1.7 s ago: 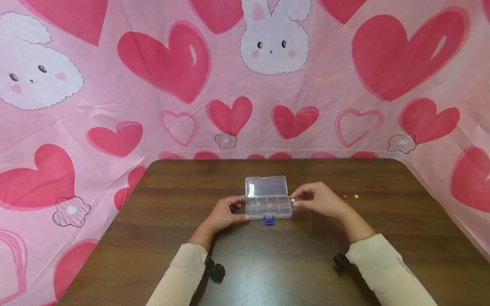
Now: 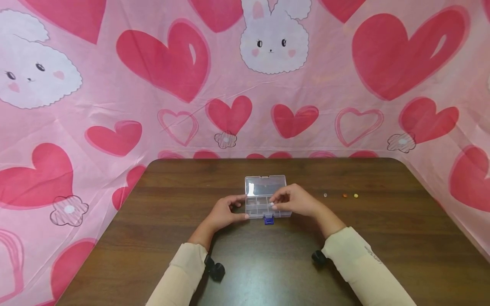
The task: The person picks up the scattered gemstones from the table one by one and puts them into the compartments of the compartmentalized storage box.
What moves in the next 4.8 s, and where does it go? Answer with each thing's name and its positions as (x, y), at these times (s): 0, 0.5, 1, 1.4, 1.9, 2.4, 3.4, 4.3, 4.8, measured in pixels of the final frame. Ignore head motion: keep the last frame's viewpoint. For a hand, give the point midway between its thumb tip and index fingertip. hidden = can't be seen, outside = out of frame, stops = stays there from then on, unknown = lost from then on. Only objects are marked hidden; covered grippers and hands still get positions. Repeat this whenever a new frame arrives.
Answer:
white gemstone: (272, 204) (267, 205) (265, 206) (261, 210) stops
right hand: (272, 207) (267, 208) (264, 209) (265, 209) (268, 207) (275, 207) (287, 205) (299, 206) (307, 204)

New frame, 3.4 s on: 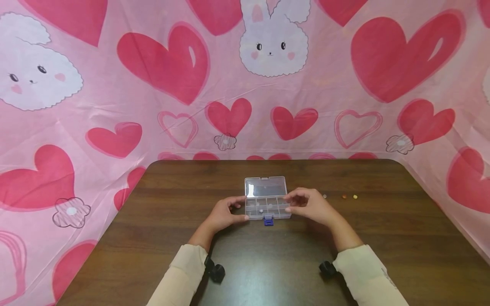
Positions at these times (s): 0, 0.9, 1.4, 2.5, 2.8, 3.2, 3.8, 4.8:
right hand: (287, 206) (299, 207) (306, 205) (322, 198) (325, 197) stops

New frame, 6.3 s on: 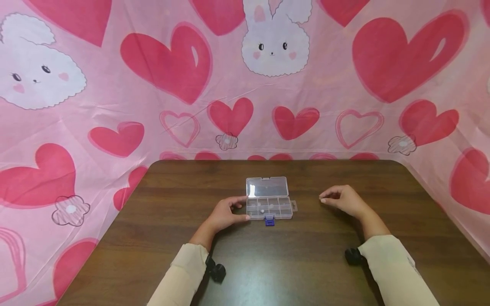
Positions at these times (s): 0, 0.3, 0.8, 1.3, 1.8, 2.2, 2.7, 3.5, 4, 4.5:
translucent pale pink gemstone: (322, 199) (320, 198) (314, 197) (308, 195) (302, 195) (300, 197) (294, 199) (286, 201) (280, 205) (277, 208)
right hand: (323, 200) (322, 199) (315, 198) (309, 196) (304, 196) (300, 198) (295, 200) (286, 204) (279, 207) (279, 210)

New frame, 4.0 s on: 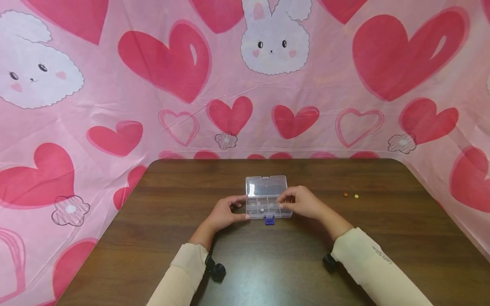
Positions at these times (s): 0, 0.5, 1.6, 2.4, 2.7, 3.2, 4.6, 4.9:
right hand: (279, 206) (278, 209) (283, 205) (295, 204) (297, 204) (304, 202) (329, 198) (336, 196)

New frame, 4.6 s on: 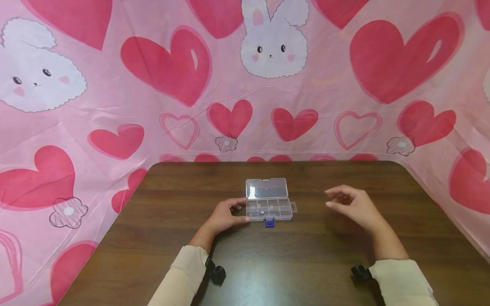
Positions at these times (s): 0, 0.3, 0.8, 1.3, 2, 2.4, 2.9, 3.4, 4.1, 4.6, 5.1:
right hand: (329, 199) (335, 198) (350, 195) (357, 195) (364, 196) (363, 196) (363, 197) (361, 200) stops

